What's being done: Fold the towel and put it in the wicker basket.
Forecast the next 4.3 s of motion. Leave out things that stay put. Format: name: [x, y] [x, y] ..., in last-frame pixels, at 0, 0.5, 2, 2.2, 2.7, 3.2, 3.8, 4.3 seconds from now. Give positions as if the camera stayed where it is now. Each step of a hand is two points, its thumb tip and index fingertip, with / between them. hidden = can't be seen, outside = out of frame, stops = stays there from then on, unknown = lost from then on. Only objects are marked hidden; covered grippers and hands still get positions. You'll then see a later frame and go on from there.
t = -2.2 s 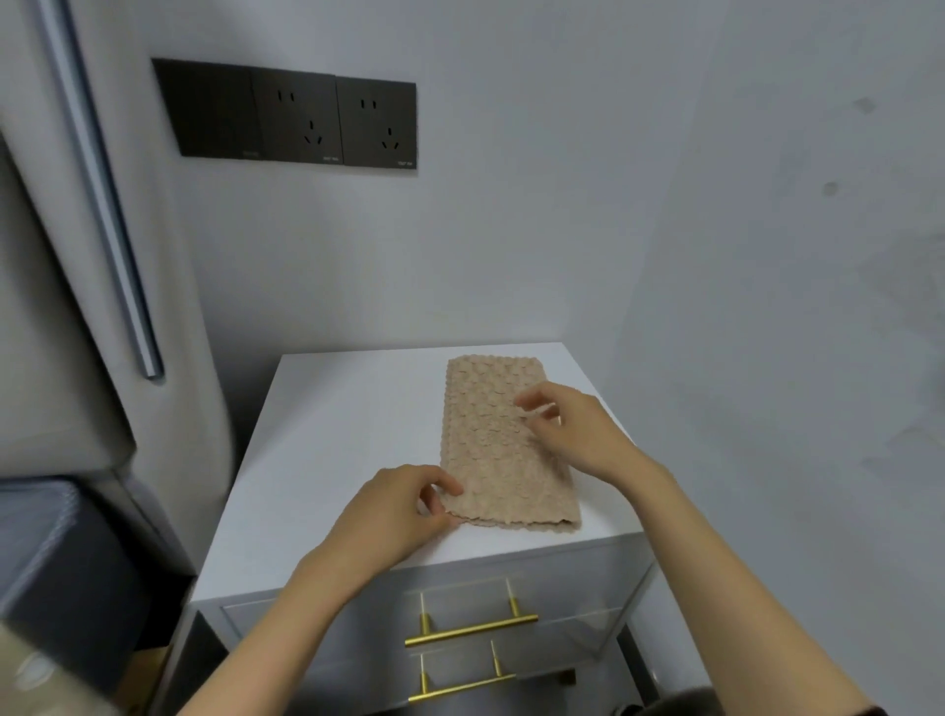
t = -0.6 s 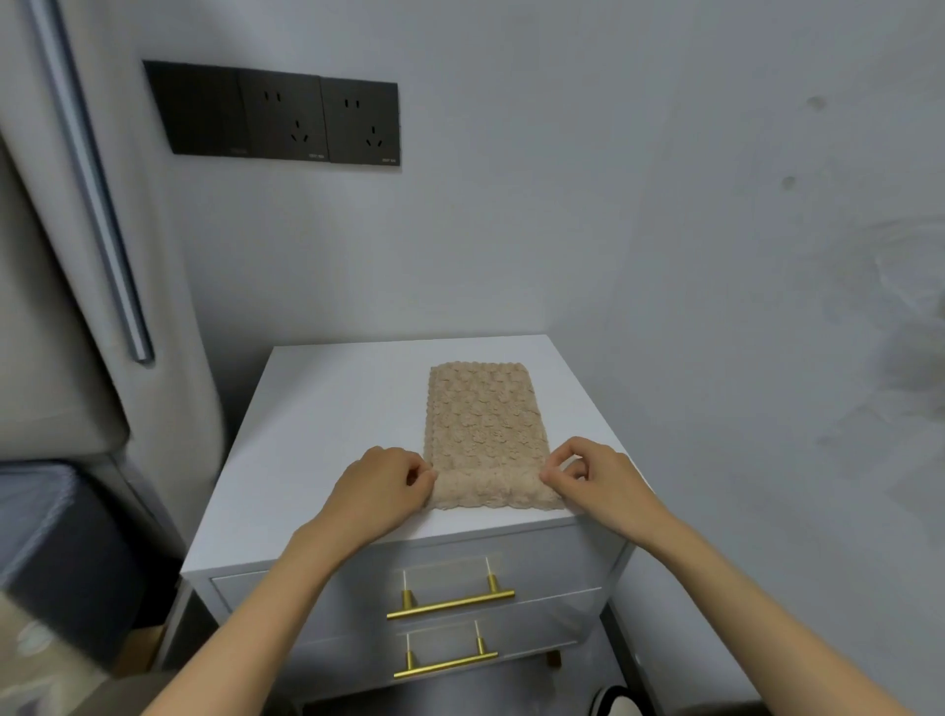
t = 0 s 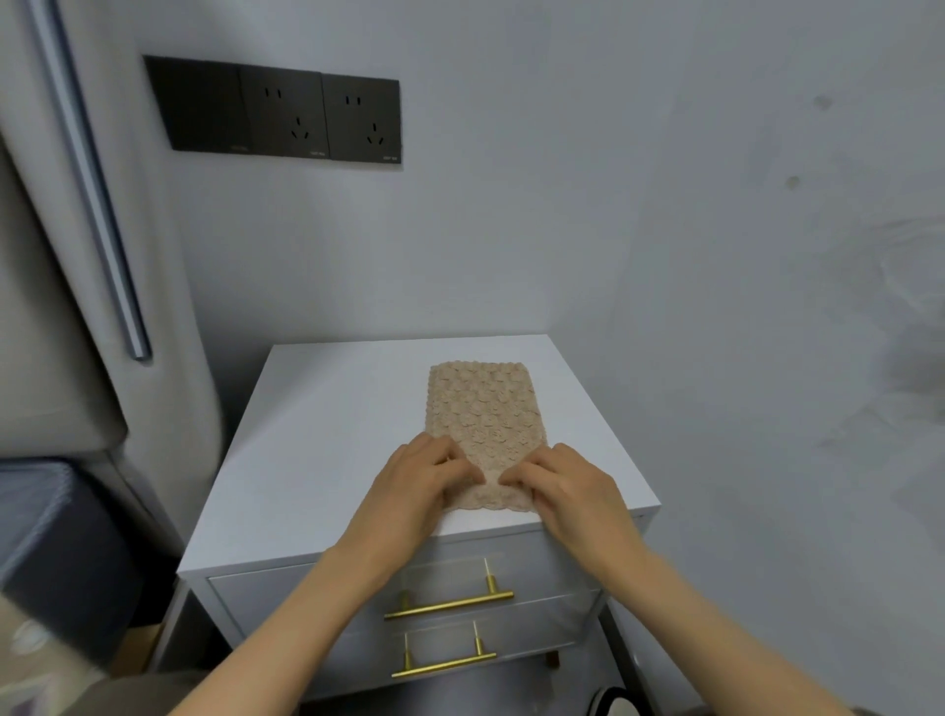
left hand: [450, 494]/[483, 481] [449, 491]/[470, 473] [444, 465]/[462, 455] [448, 489]/[481, 463] [454, 472]/[468, 457] [446, 457]/[438, 478] [461, 478]/[486, 458] [459, 473]/[476, 451]
right hand: [522, 499]/[504, 487] [553, 503]/[529, 481] [521, 516]/[494, 476] [525, 504]/[492, 457] [546, 491]/[518, 461] [544, 455]/[551, 459] [529, 495]/[504, 465] [545, 502]/[515, 464]

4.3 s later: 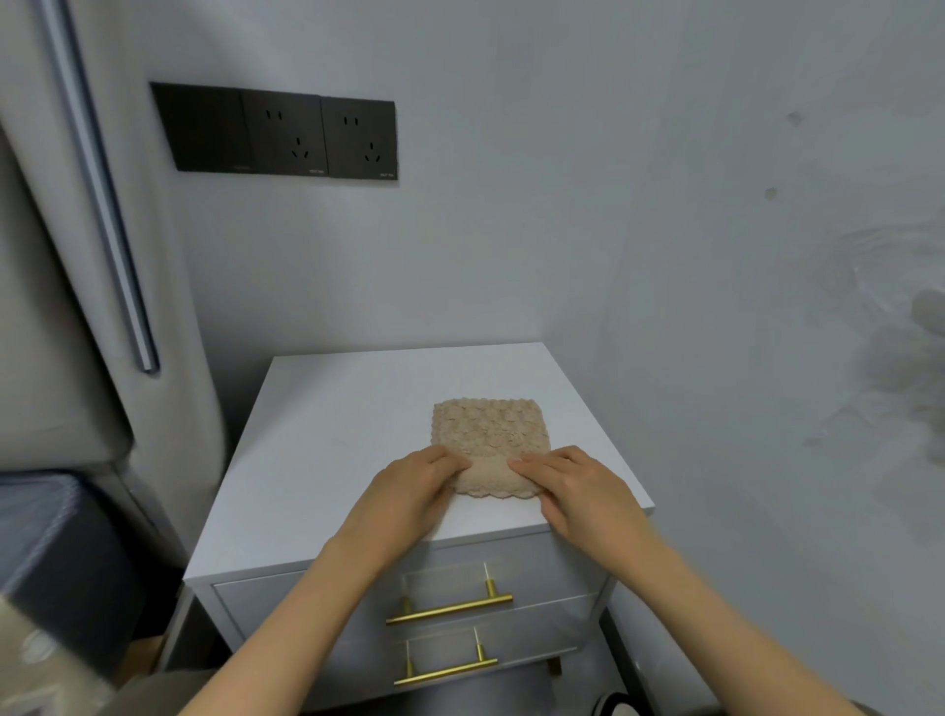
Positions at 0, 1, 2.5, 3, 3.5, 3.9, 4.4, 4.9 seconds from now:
beige textured towel: [490, 449] [500, 457] [506, 478] [514, 483] [600, 532] [845, 667] outside outside
left hand: [458, 478]/[474, 456] [452, 442]/[450, 435] [469, 451]/[455, 469] [473, 444]/[464, 469] [558, 455]/[542, 475] [820, 514]/[769, 532] outside outside
right hand: [542, 505]/[511, 468] [545, 449]/[541, 443] [543, 458]/[564, 471] [552, 458]/[553, 475] [598, 484]/[590, 516] [851, 611]/[879, 649] outside outside

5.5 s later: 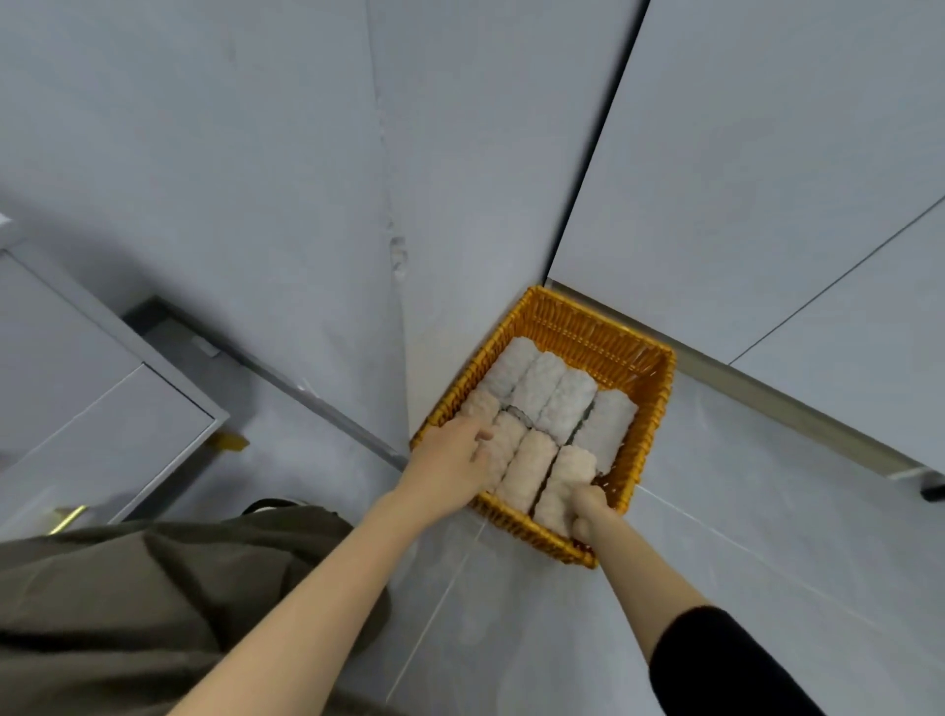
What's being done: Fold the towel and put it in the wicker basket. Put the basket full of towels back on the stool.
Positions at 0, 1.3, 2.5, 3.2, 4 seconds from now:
left hand: [488, 440]/[493, 430] [479, 397]/[488, 381] unknown
right hand: [570, 485]/[582, 492] [533, 460]/[535, 428] outside outside unknown

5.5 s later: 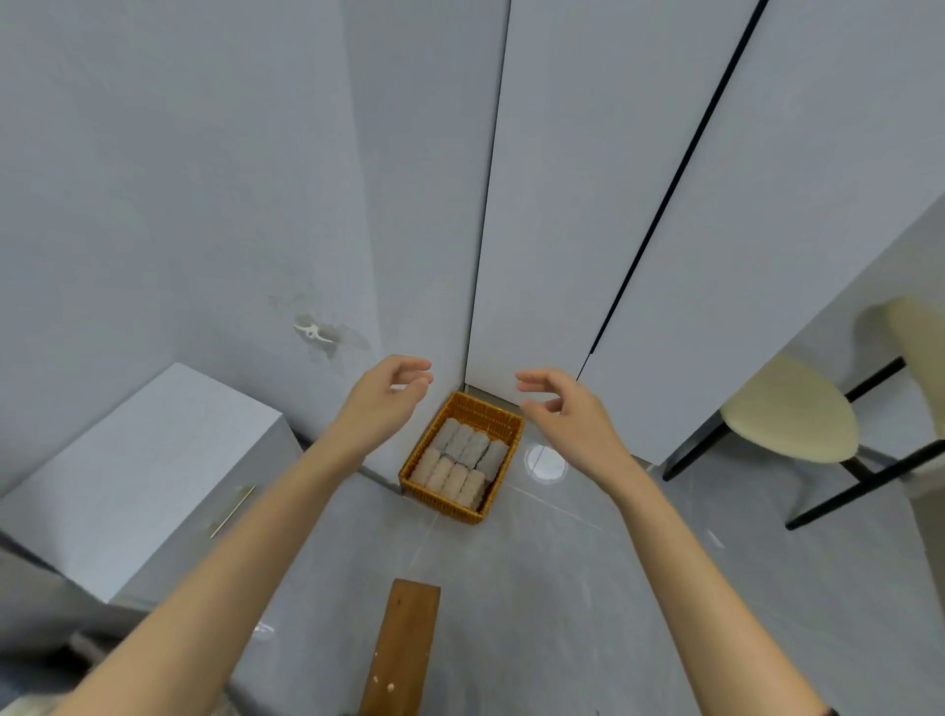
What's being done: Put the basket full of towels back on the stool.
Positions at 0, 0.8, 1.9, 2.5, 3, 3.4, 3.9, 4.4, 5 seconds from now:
beige textured towel: [471, 489] [471, 489] [471, 489] [468, 487] [472, 482] [479, 458] [505, 461] [610, 471] [798, 509]
orange wicker basket: [462, 456] [462, 456] [462, 456] [463, 456] [471, 446] [481, 417] [531, 421] [652, 444] [870, 514]
left hand: [422, 375]/[431, 360] [466, 374]/[457, 373] [440, 456]/[420, 469] [435, 490]/[415, 494] [434, 484]/[415, 482] [431, 458]/[410, 456] [456, 437]/[436, 422] [569, 424]/[554, 403] [774, 441]/[766, 422]
right hand: [524, 397]/[516, 373] [539, 349]/[528, 338] [486, 406]/[481, 397] [483, 416]/[473, 401] [497, 408]/[483, 394] [520, 379]/[501, 364] [593, 396]/[578, 371] [744, 449]/[729, 413] outside

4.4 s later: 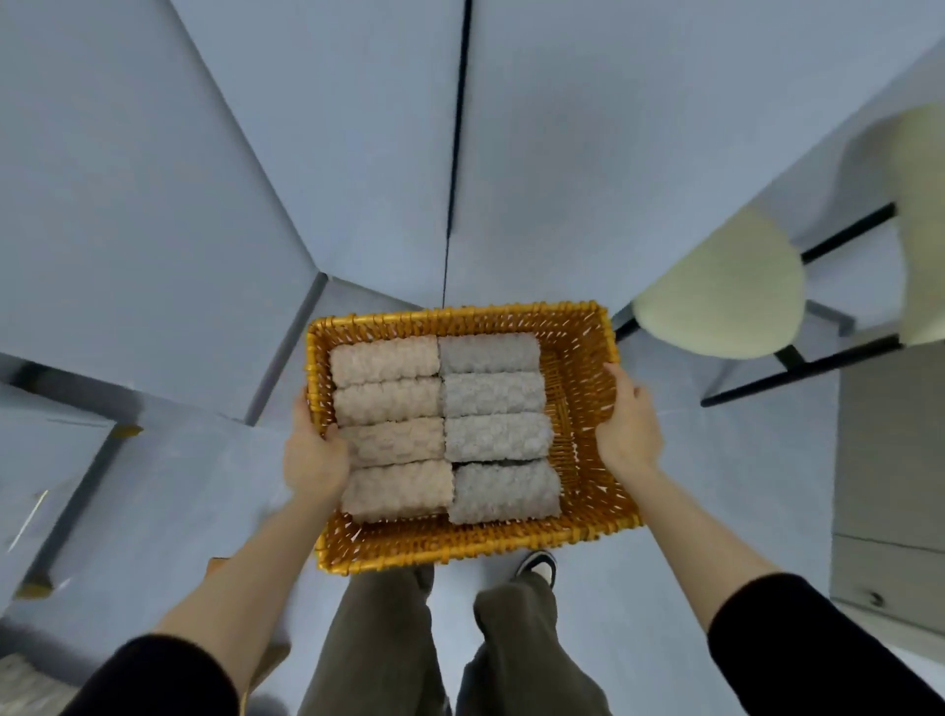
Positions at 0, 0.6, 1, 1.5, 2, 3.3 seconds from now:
beige textured towel: [399, 489] [676, 526] [758, 448] [770, 309] [747, 266] [773, 163]
orange wicker basket: [472, 434] [767, 523] [837, 505] [813, 376] [782, 324] [786, 221]
left hand: [330, 421]/[311, 382] [659, 422]/[658, 383] [804, 370]/[808, 330] [822, 254]/[835, 239] [786, 219]/[792, 211] [701, 267]/[699, 218]
right hand: [618, 423]/[608, 364] [938, 621]/outside outside [860, 505]/[900, 496] [805, 424]/[828, 423] [771, 299]/[784, 300]

